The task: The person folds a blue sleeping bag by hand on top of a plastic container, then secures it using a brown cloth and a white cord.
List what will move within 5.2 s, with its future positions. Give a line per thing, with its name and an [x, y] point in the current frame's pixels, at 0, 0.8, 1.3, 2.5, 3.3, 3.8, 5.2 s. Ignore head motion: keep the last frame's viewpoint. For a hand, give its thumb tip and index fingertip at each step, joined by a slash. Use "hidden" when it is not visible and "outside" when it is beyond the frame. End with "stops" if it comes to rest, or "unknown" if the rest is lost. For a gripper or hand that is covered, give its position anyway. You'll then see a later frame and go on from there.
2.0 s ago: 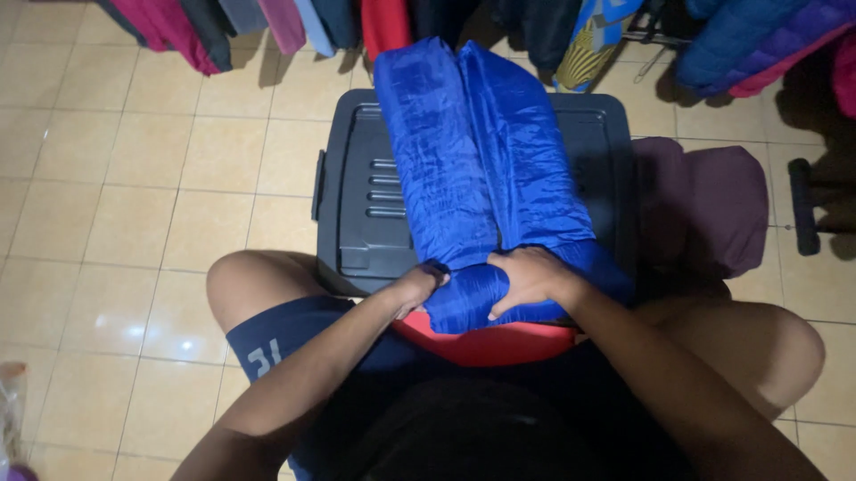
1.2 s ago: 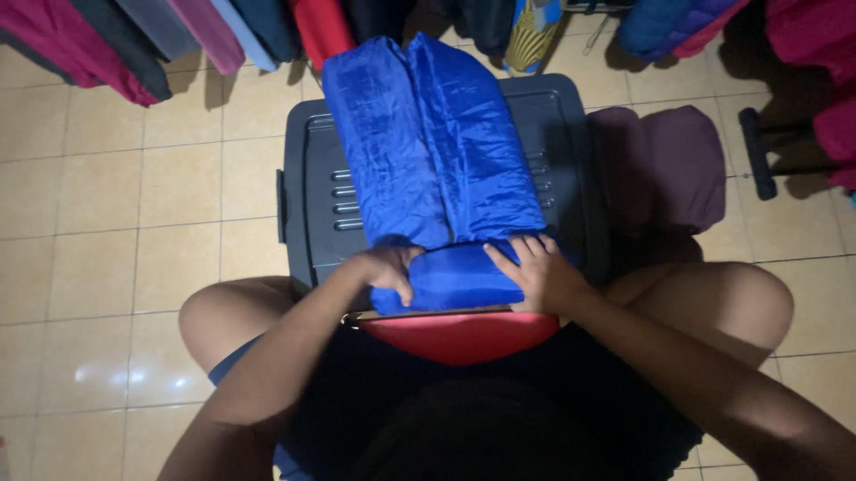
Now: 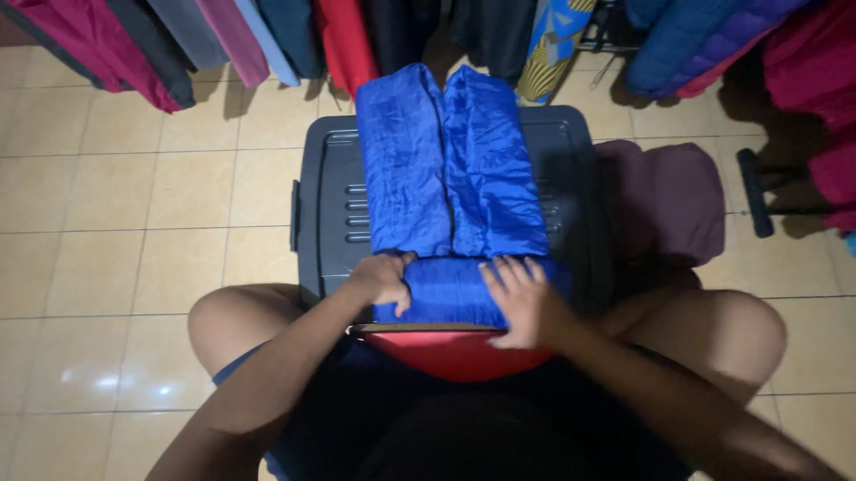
blue sleeping bag: [455, 200] [451, 218] [460, 216] [458, 223] [466, 238] [471, 235] [468, 223]
left hand: [405, 313]/[413, 257] [422, 233]/[419, 237] [526, 194]/[474, 204] [456, 230]/[447, 223] [444, 255]/[443, 249] [459, 169]/[419, 151] [419, 174]/[430, 153]
right hand: [491, 338]/[483, 266] [490, 320]/[470, 266] [489, 333]/[467, 275] [462, 309]/[463, 264] [461, 320]/[452, 261] [449, 340]/[452, 258] [439, 284]/[444, 243]

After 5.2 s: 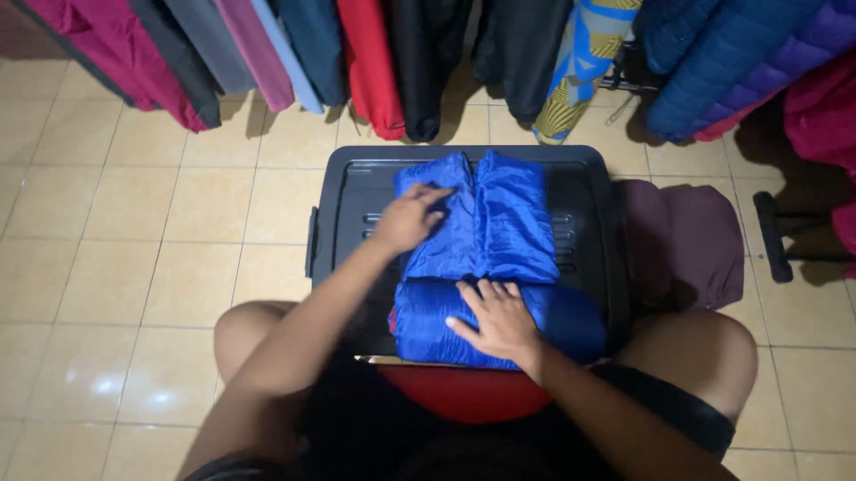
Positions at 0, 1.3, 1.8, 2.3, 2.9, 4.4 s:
blue sleeping bag: [484, 265] hidden hidden [637, 420] [469, 277] [474, 270]
brown cloth drawstring bag: hidden [378, 272] [380, 272] [375, 255] [430, 240] [470, 268]
left hand: [438, 213]/[449, 194] [383, 292]/[390, 272] [383, 290]/[386, 278] [376, 251]/[373, 238] [411, 235]/[434, 230] [460, 276]/[462, 260]

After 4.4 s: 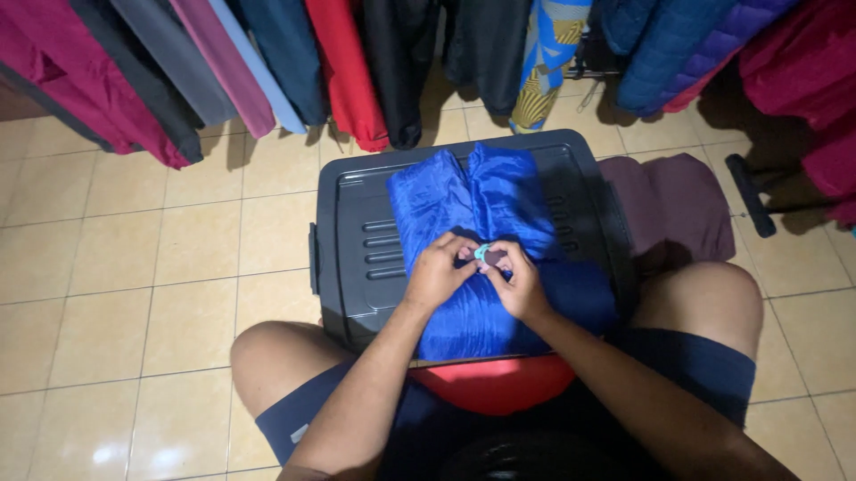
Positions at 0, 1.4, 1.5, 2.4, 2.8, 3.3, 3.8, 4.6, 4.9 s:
brown cloth drawstring bag: [488, 255] [473, 259] [473, 257] [473, 260] [465, 243] [454, 233] [453, 246] [436, 255] [442, 260]
left hand: [479, 265]/[479, 249] [460, 249]/[464, 248] [454, 243]/[459, 238] [481, 273]/[484, 244] [466, 257]/[470, 226] [451, 238]/[445, 222] [461, 252]/[454, 236] [315, 234]/[305, 224] [413, 267]/[419, 238]
right hand: [488, 264]/[493, 249] [485, 266]/[483, 253] [487, 266]/[483, 253] [496, 262]/[494, 246] [480, 265]/[478, 258] [483, 265]/[506, 216] [480, 267]/[485, 244] [478, 263]/[479, 261] [471, 264]/[472, 252]

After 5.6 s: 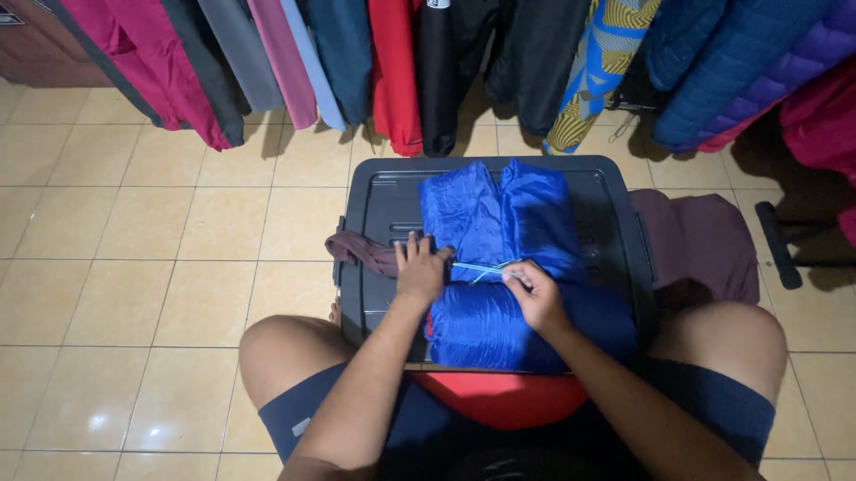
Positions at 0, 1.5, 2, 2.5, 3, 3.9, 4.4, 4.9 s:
brown cloth drawstring bag: [377, 255] [403, 249] [426, 266] [427, 266] [398, 223] [401, 252] [396, 249] [421, 253]
left hand: [436, 261]/[445, 253] [448, 242]/[437, 247] [493, 284]/[495, 270] [500, 284]/[498, 275] [414, 227]/[405, 200] [460, 249]/[461, 256] [439, 265]/[423, 254] [462, 245]/[463, 218]
right hand: [505, 272]/[501, 265] [511, 273]/[526, 245] [497, 283]/[502, 261] [501, 281]/[499, 267] [509, 279]/[507, 266] [502, 283]/[519, 248] [535, 268]/[525, 259] [498, 285]/[511, 262]

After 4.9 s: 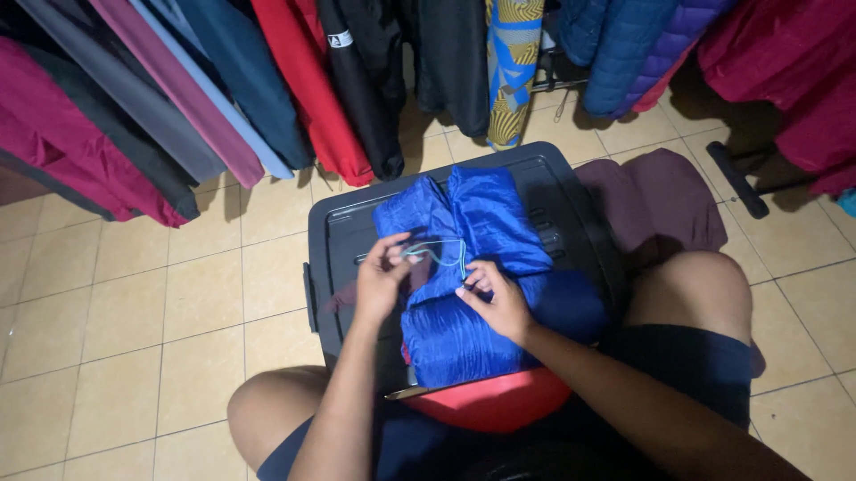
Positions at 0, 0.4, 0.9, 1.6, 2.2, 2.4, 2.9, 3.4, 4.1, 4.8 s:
brown cloth drawstring bag: [379, 281] [396, 283] [393, 283] [401, 276] [409, 269] [415, 258] [439, 266] [415, 251] [417, 254] [389, 267]
left hand: [416, 262]/[411, 237] [462, 294]/[464, 269] [466, 287]/[457, 277] [449, 282]/[456, 268] [358, 258]/[376, 264] [372, 264]/[377, 232] [450, 291]/[475, 287] [373, 260]/[380, 237] [371, 287]/[366, 263] [350, 290]/[356, 297]
right hand: [461, 293]/[468, 267] [471, 280]/[469, 271] [473, 282]/[471, 270] [468, 283]/[470, 278] [480, 278]/[482, 280] [486, 278]/[484, 277] [473, 284]/[490, 244] [476, 281]/[477, 271] [475, 283]/[475, 267] [471, 284]/[471, 277]

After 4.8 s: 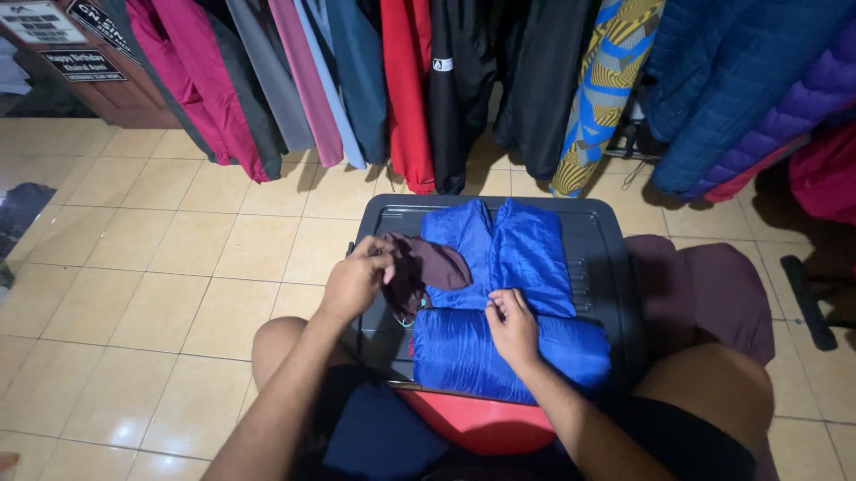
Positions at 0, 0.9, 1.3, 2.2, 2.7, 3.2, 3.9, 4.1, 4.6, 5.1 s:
blue sleeping bag: [504, 302] [504, 303] [503, 302] [499, 295] [501, 299] [508, 302] [512, 303] [510, 305] [518, 330] [517, 334]
brown cloth drawstring bag: [421, 267] [391, 265] stops
left hand: [382, 272]/[385, 279] [388, 309]/[392, 296] [457, 388]/[461, 315] [460, 353]/[451, 304] [457, 342]/[453, 314] [447, 302]/[444, 254] [533, 216]/[503, 225] [510, 218]/[492, 220] [504, 252]/[501, 251] [480, 263]/[474, 263]
right hand: [490, 304]/[492, 297] [476, 306]/[491, 319] [483, 340]/[492, 325] [551, 373]/[541, 310] [507, 389]/[498, 310] [500, 380]/[484, 308] [495, 373]/[483, 298] [493, 371]/[482, 299] [522, 348]/[492, 319] [497, 332]/[500, 313]

